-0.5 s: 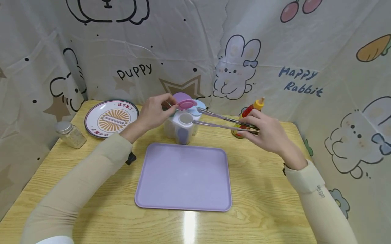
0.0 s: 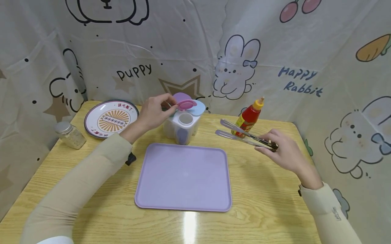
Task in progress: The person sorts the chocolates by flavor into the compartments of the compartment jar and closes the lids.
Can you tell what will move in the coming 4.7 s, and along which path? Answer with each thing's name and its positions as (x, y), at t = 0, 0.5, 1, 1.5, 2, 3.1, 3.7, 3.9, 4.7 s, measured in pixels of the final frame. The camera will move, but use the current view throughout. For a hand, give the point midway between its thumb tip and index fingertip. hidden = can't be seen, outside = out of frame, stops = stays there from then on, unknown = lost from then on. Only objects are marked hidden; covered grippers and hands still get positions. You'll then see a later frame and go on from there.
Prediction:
metal tongs: (246, 137) (251, 148) (250, 150) (250, 151) (250, 153) (270, 165) stops
pink jar lid: (187, 104) (187, 105) (187, 105) (187, 104) (187, 104) (185, 111) (183, 116) stops
left hand: (177, 107) (177, 107) (177, 106) (177, 107) (177, 107) (177, 112) (178, 118) (178, 120) (180, 124)
right hand: (255, 144) (258, 153) (258, 155) (257, 159) (256, 161) (210, 126) (190, 122) (190, 125) (189, 127)

